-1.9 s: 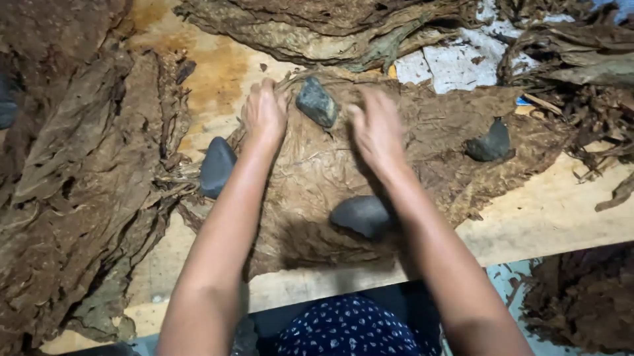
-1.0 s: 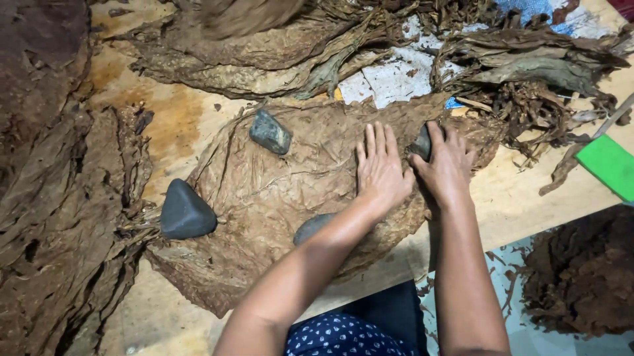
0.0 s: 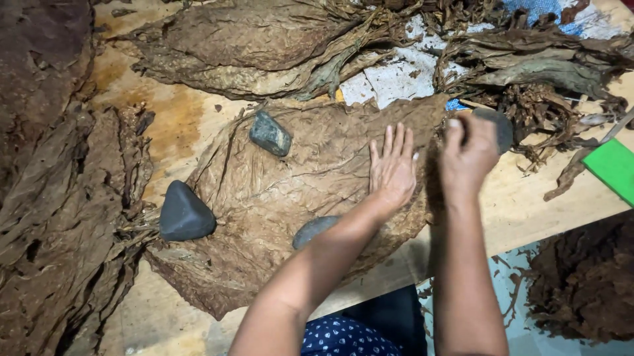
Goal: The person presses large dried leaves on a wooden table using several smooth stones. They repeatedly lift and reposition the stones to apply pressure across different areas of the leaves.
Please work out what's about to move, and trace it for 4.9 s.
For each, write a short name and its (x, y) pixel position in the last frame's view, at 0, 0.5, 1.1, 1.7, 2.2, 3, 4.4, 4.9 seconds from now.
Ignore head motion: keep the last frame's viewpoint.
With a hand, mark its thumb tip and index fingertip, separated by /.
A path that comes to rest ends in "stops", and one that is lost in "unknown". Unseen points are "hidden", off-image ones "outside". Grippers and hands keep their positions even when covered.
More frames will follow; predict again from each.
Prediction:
smooth oval grey stone: (313, 231) (313, 231) (313, 231) (313, 231) (313, 231) (313, 231) (313, 231) (334, 242)
chunky dark stone: (494, 130) (494, 130) (494, 130) (494, 130) (494, 130) (494, 130) (420, 116) (421, 117)
left hand: (417, 157)/(411, 131) (405, 180)/(391, 162) (390, 201)/(390, 200) (400, 230)/(398, 229) (377, 204)/(375, 204) (369, 190)/(356, 148) (365, 178)/(355, 146) (342, 270)/(329, 217)
right hand: (453, 123)/(457, 117) (436, 132)/(436, 141) (434, 116)/(437, 115) (364, 140)/(357, 146) (373, 134)/(382, 111) (349, 117)/(355, 97) (415, 136)/(430, 100) (402, 203)/(409, 205)

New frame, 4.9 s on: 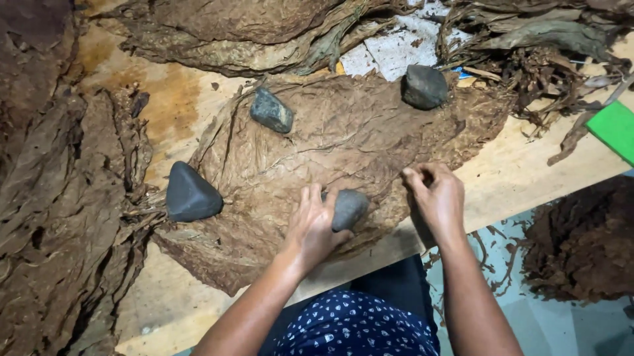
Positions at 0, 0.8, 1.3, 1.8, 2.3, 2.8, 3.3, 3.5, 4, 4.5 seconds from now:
smooth oval grey stone: (345, 210) (335, 201) (339, 199) (308, 167) (316, 175) (329, 177) (337, 199) (341, 198) (323, 201) (323, 201)
large dried brown leaf: (322, 163) (320, 161) (320, 160) (329, 161) (324, 157) (324, 154) (323, 158) (310, 157) stops
left hand: (350, 241)/(335, 190) (348, 226)/(333, 182) (346, 226)/(332, 184) (332, 187)/(314, 151) (338, 195)/(319, 166) (342, 203)/(319, 164) (341, 229)/(325, 186) (371, 215)/(334, 164) (375, 227)/(347, 173) (364, 208)/(347, 176)
right hand: (407, 173)/(414, 175) (411, 147)/(415, 145) (414, 164)/(421, 164) (395, 175)/(398, 175) (391, 192)/(396, 192) (393, 211)/(394, 214) (403, 213)/(403, 217) (406, 153)/(400, 146) (364, 152)/(376, 119) (366, 151)/(376, 123)

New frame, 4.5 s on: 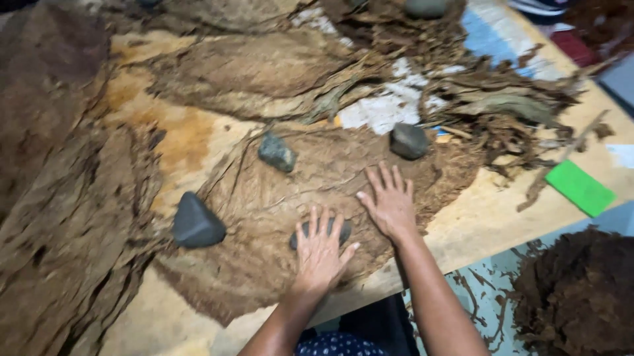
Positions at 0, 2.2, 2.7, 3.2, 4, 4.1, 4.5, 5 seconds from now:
large dried leaf with holes: hidden outside (81, 235) (221, 113) (349, 182) (337, 188) (326, 191) (328, 191)
left hand: (357, 246)/(341, 215) outside unknown
right hand: (359, 193)/(368, 170) (360, 193)/(371, 166) (340, 190)/(340, 171) (359, 146)/(339, 134) (458, 170)/(464, 172) (414, 151)/(408, 139) (184, 239)/(166, 197) (167, 239)/(173, 197)

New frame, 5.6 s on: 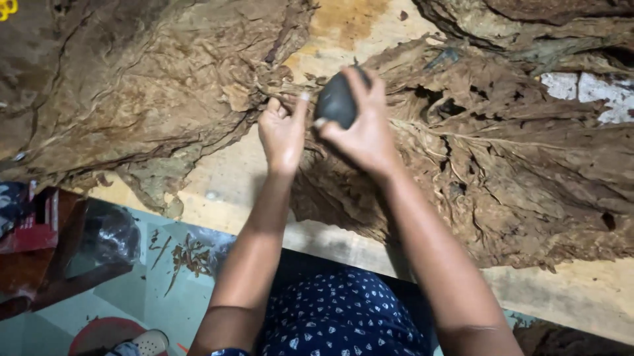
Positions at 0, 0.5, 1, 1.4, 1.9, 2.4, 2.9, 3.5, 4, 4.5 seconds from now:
triangular dark grey stone: (338, 102) (325, 109) (343, 101) (345, 111) (349, 110) (362, 117) stops
speckled green stone: (444, 60) (444, 60) (444, 60) (444, 60) (444, 60) (440, 64) outside (573, 134) (463, 64) (466, 84)
large dried leaf with holes: (475, 146) (491, 153) (502, 156) (502, 156) (486, 156) (512, 159) (491, 156) (472, 162) (478, 158) (523, 163)
left hand: (306, 95)/(297, 98) (281, 100)/(272, 104) (335, 106)/(334, 76) (348, 122)/(334, 86) (367, 135)/(339, 79) (402, 108)/(399, 87) (487, 78)/(464, 43) (433, 56)/(433, 56) (423, 43)/(424, 48) (500, 135)/(515, 122)
right hand: (316, 131)/(340, 70) (308, 141)/(319, 87) (317, 127)/(333, 85) (475, 59)/(463, 39) (472, 48)/(483, 57) (412, 79)/(448, 80) outside (543, 135)/(578, 132) (446, 73)/(491, 60) outside

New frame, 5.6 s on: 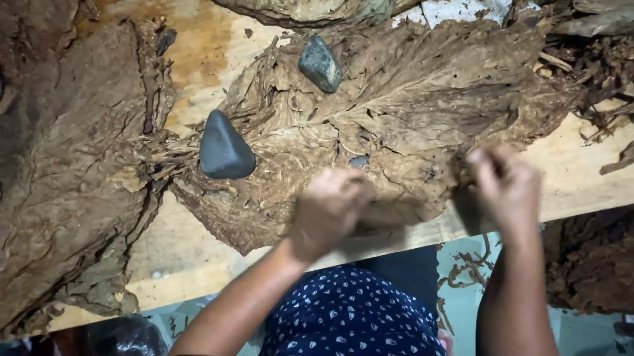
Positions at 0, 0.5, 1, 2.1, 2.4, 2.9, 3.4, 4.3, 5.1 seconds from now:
chunky dark stone: hidden hidden hidden hidden hidden hidden (477, 61) (493, 59) (489, 69)
large dried leaf with holes: (376, 124) (375, 128) (362, 124) (372, 118) (372, 118) (376, 126) (364, 121) (368, 118) (370, 121)
left hand: (369, 185)/(372, 184) (361, 226)/(372, 209) (321, 163)/(325, 153) (320, 151)/(318, 119) (330, 164)/(326, 132) (478, 141)/(437, 54) (432, 49)/(402, 83) (478, 134)/(471, 118) (292, 30)/(299, 21)
right hand: (478, 157)/(470, 157) (441, 227)/(429, 226) (344, 212)/(356, 162) (346, 205)/(361, 155) (430, 146)/(464, 114) (512, 28)/(512, 22) (448, 87)/(496, 46) (467, 85)/(505, 44) (307, 90)/(327, 52)

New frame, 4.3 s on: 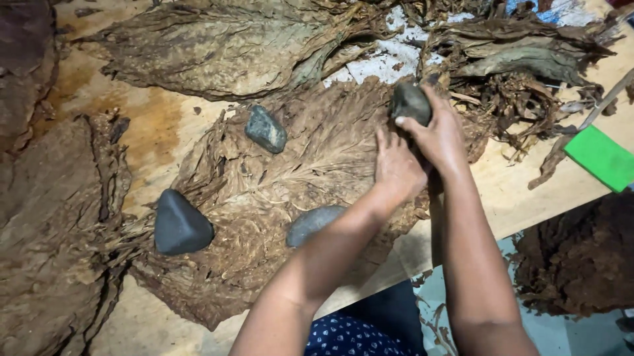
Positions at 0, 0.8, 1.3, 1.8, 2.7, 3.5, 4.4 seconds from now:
speckled green stone: (265, 130) (257, 124) (360, 114) (368, 151) (314, 117) (256, 139) (261, 144)
smooth oval grey stone: (312, 224) (312, 224) (312, 224) (312, 224) (312, 224) (312, 224) (360, 189)
large dried leaf with holes: (317, 168) (322, 169) (319, 173) (317, 175) (312, 171) (321, 175) (304, 182)
left hand: (418, 167)/(411, 153) (232, 106)/(238, 97) (293, 115)/(282, 105) (268, 107)/(258, 105) (240, 127)/(211, 132) (211, 141)/(201, 143) (319, 284)/(330, 272)
right hand: (396, 128)/(418, 91) (258, 152)/(271, 116) (361, 131)/(377, 107) (374, 172)/(384, 143) (325, 137)/(331, 111) (270, 158)/(273, 130) (355, 200)/(359, 166)

